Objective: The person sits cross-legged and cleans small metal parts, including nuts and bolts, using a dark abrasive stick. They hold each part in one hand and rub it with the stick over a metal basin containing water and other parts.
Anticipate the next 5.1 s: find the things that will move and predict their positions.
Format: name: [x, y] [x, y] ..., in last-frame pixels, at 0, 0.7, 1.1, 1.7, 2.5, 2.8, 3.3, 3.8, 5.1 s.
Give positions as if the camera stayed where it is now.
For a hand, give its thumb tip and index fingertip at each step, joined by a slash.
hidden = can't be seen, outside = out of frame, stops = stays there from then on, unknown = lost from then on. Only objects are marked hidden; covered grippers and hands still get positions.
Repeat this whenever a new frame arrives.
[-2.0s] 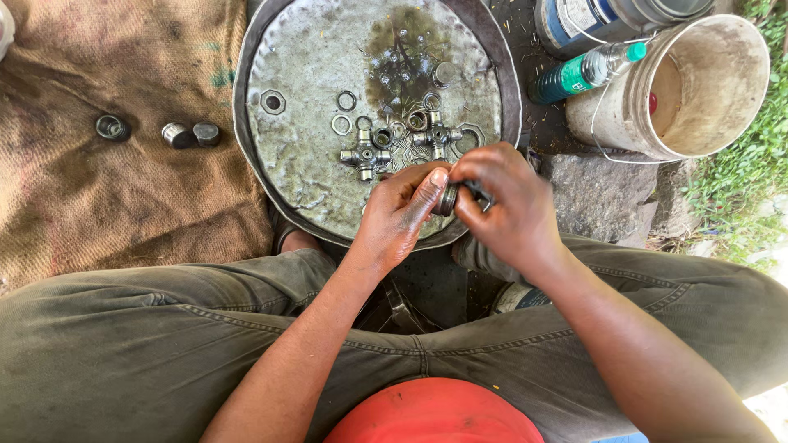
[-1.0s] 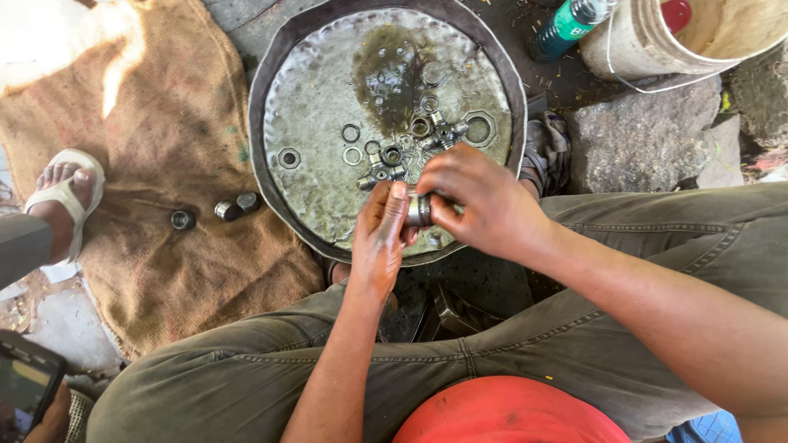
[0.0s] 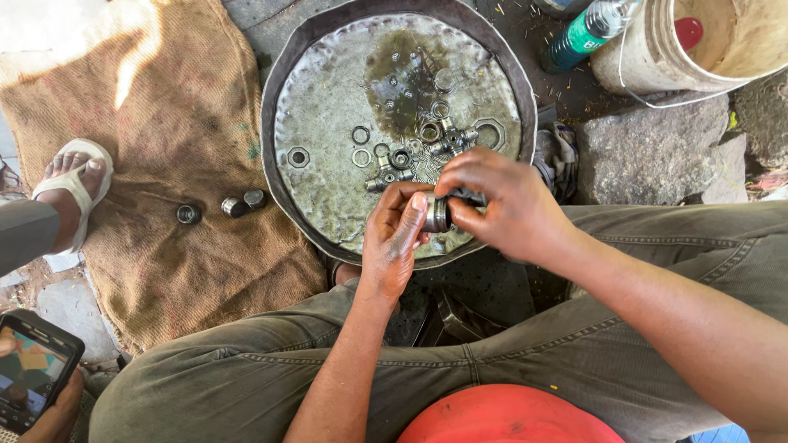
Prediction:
dark gray abrasive cloth strip: [468, 197] hidden hidden [478, 182] [459, 197] [463, 204] [461, 205] hidden hidden
left hand: [418, 198]/[431, 192] [417, 193]/[435, 183] [419, 189]/[441, 179] [411, 196]/[432, 182] [408, 197]/[434, 184] [411, 197]/[435, 184] [417, 198]/[438, 184] [417, 198]/[435, 185] [416, 189]/[433, 212]
right hand: [448, 206]/[446, 187] [441, 210]/[432, 193] [448, 208]/[440, 189] [461, 185]/[461, 167] [463, 190]/[449, 183] [462, 185]/[449, 178] [463, 192]/[453, 184] [468, 191]/[447, 185] [465, 215]/[438, 202]

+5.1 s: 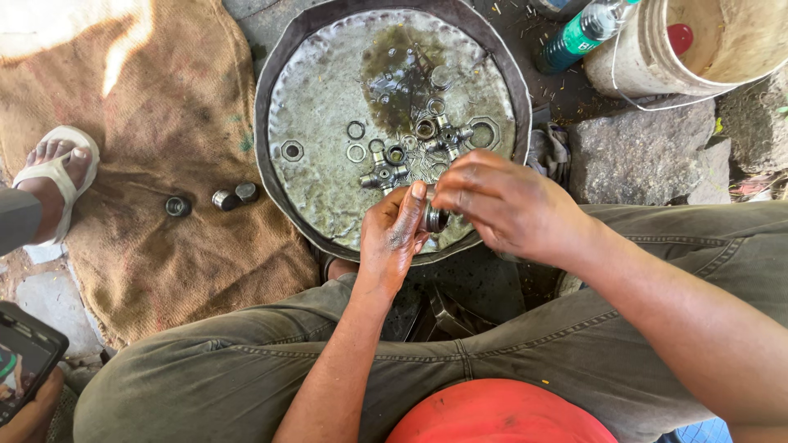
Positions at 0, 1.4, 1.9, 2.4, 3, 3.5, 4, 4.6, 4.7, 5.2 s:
left hand: [416, 185]/[432, 210] [418, 187]/[434, 217] [413, 186]/[435, 214] [408, 184]/[440, 198] [410, 180]/[428, 220] [418, 183]/[439, 223] [408, 186]/[430, 234] [407, 185]/[430, 237] [407, 185]/[431, 236] [406, 183]/[421, 239]
right hand: [465, 213]/[439, 199] [465, 207]/[442, 197] [446, 213]/[437, 200] [442, 224]/[433, 212] [447, 220]/[433, 203] [442, 203]/[437, 187] [443, 205]/[437, 195] [450, 233]/[429, 218] [444, 222]/[431, 205] [447, 226]/[431, 207]

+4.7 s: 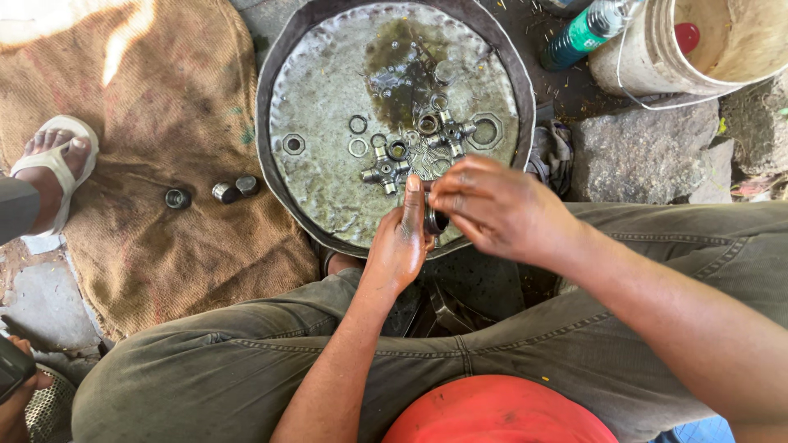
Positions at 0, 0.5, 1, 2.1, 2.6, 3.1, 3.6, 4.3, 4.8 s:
cylindrical steel bearing cup: [433, 218] [433, 219] [438, 207] [426, 221] [435, 204] [429, 212] [432, 213] [434, 201] [431, 199]
dark gray abrasive cloth strip: hidden hidden [464, 198] hidden [461, 204] [458, 212] [455, 221] [457, 203] [459, 202]
left hand: [408, 181]/[431, 232] [407, 179]/[421, 236] [418, 186]/[435, 191] [405, 181]/[437, 193] [415, 184]/[434, 204] [408, 180]/[434, 208] [408, 182]/[437, 225] [417, 184]/[432, 197] [413, 180]/[432, 201]
right hand: [445, 219]/[433, 202] [449, 223]/[433, 204] [448, 194]/[442, 178] [447, 232]/[424, 213] [446, 189]/[439, 179] [443, 213]/[430, 197] [444, 200]/[436, 187] [448, 187]/[440, 177] [451, 184]/[445, 176]

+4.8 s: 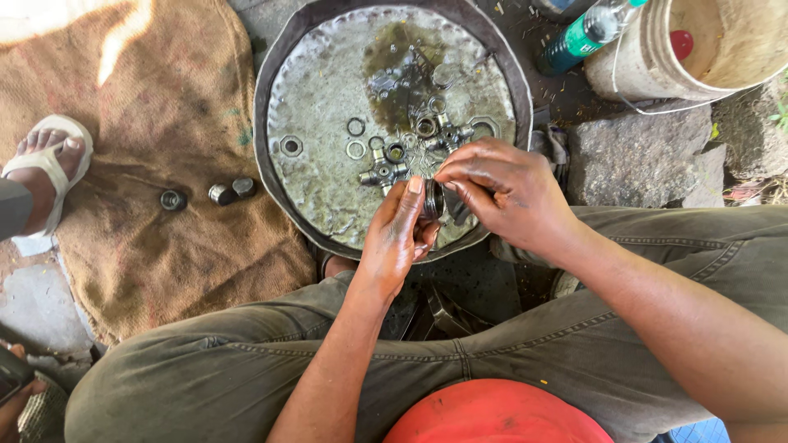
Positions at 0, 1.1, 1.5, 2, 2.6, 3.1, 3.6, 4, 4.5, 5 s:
right hand: [452, 185]/[446, 176] [444, 199]/[443, 191] [446, 197]/[440, 187] [450, 194]/[447, 178] [441, 205]/[439, 195] [444, 205]/[439, 192] [448, 192]/[448, 184] [442, 201]/[441, 190] [453, 187]/[449, 170] [441, 202]/[439, 190]

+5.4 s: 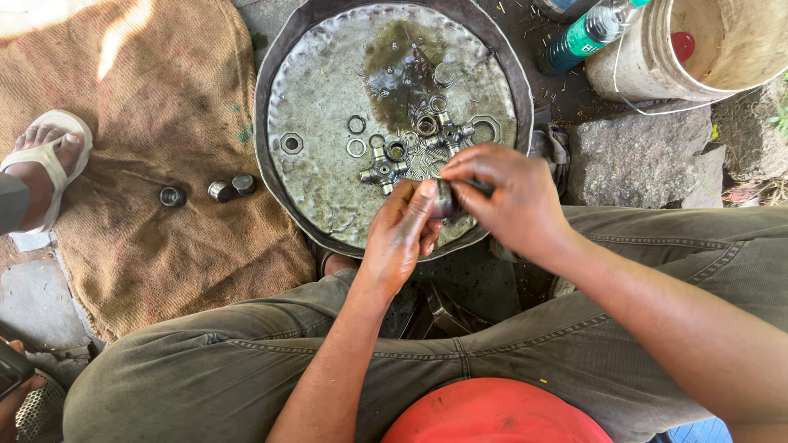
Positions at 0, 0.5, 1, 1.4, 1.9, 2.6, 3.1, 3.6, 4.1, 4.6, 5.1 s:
cylindrical steel bearing cup: [440, 199] [418, 199] [420, 209] [431, 194] [421, 189] [418, 171] [437, 182] [426, 180] [419, 186] [422, 183] [417, 180]
dark gray abrasive cloth strip: [472, 192] [475, 188] [445, 209] [461, 218] [451, 205] [485, 167] [437, 165] [451, 196] [435, 180] [442, 178] [427, 178]
left hand: [425, 184]/[438, 202] [387, 170]/[427, 202] [401, 178]/[429, 206] [422, 187]/[430, 186] [410, 177]/[427, 165] [436, 186]/[422, 185] [450, 202]/[425, 205] [441, 205]/[421, 201] [445, 203]/[431, 183] [455, 206]/[435, 179] [437, 196]/[426, 188]
right hand: [455, 187]/[449, 175] [471, 160]/[465, 152] [435, 216]/[424, 188] [448, 193]/[444, 183] [425, 205]/[427, 191] [481, 135]/[469, 129] [444, 159]/[450, 162] [435, 195]/[433, 185] [428, 185]/[414, 159] [430, 185]/[414, 160] [430, 185]/[414, 140]

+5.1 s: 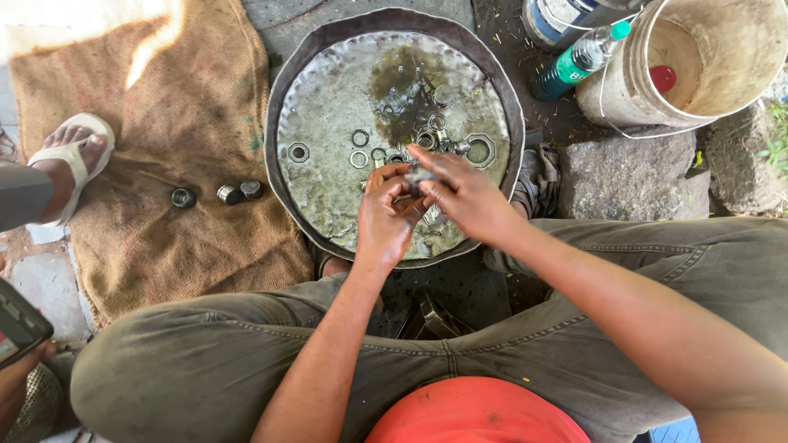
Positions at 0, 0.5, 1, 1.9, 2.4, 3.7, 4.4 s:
cylindrical steel bearing cup: [412, 186] [405, 191] [422, 189] [408, 186] [411, 198] [437, 184] [414, 161]
dark gray abrasive cloth strip: [421, 178] [410, 194] [422, 164] [429, 194] [479, 177] [453, 185] [462, 96]
left hand: [430, 202]/[420, 193] [422, 206]/[415, 193] [412, 188]/[422, 179] [401, 182]/[415, 187] [408, 195]/[417, 192] [446, 194]/[444, 185] [415, 161]/[412, 167]
right hand: [423, 185]/[411, 144] [416, 206]/[401, 161] [436, 178]/[435, 153] [416, 196]/[417, 188] [495, 153]/[495, 126] [448, 176]/[447, 163] [456, 80]/[457, 70]

